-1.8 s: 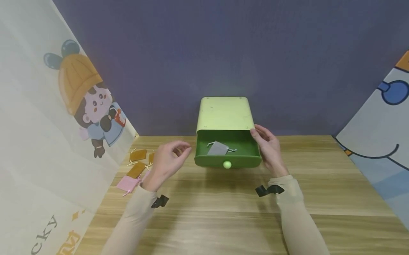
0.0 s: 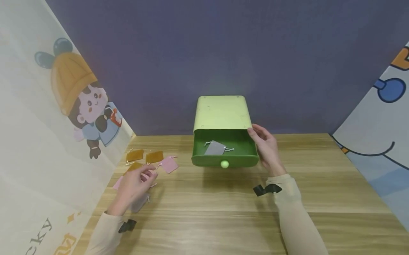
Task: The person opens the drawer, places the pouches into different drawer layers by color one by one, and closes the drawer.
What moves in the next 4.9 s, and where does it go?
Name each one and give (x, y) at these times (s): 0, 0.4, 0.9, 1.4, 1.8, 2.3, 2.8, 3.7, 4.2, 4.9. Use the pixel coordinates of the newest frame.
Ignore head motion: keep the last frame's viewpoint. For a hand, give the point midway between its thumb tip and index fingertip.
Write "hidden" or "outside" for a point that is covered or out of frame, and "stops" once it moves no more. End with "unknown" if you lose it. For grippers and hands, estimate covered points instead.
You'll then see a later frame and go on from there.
gray drawstring pouch: (140, 204) (140, 204) (140, 204) (140, 204) (140, 200) (140, 201) (141, 200) (142, 190) (147, 182) (154, 174)
left hand: (156, 173) (148, 181) (142, 192) (137, 201) (138, 204) (138, 204) (141, 205) (142, 194) (143, 184) (150, 176)

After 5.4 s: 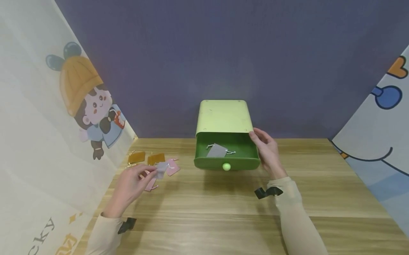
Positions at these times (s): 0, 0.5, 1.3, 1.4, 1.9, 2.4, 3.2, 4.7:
gray drawstring pouch: (160, 169) (163, 166) (171, 160) (173, 159) (183, 154) (190, 148) (211, 144) (218, 151)
left hand: (156, 173) (159, 170) (167, 164) (168, 163) (178, 157) (186, 150) (205, 147) (214, 145)

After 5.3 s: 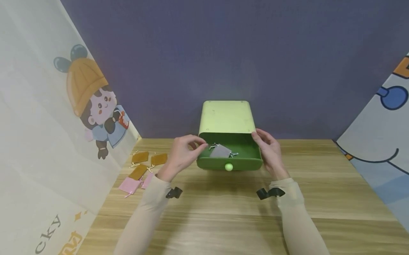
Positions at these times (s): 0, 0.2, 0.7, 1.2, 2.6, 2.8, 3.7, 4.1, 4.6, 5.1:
left hand: (208, 146) (204, 148) (195, 156) (208, 164) (227, 173) (228, 173) (230, 171) (231, 170) (230, 168) (231, 166)

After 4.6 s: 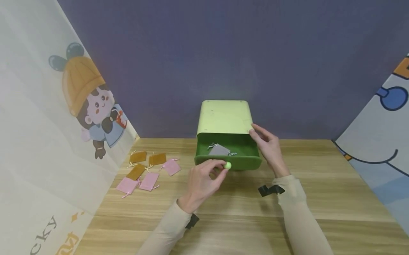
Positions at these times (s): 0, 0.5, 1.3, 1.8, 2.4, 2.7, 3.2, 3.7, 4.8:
green drawer with round knob: (228, 154) (228, 153) (227, 150) (227, 149) (227, 147) (227, 145) (227, 144) (226, 142) (226, 140)
left hand: (229, 169) (229, 167) (229, 161) (228, 157) (229, 153) (228, 150) (228, 148) (228, 145) (228, 144)

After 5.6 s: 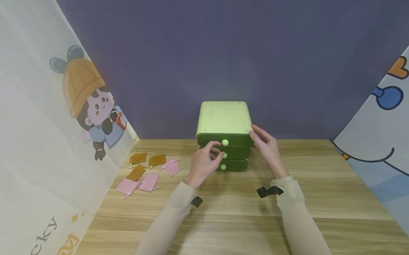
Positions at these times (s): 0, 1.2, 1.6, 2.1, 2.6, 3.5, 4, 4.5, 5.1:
left hand: (224, 150) (225, 157) (226, 157) (226, 157) (227, 157) (228, 158) (228, 161) (228, 163) (229, 167)

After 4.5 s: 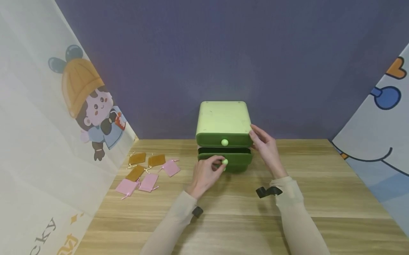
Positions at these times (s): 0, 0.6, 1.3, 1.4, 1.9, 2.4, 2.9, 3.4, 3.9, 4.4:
left hand: (228, 163) (228, 167) (228, 170) (228, 171) (228, 171) (228, 173) (228, 174) stops

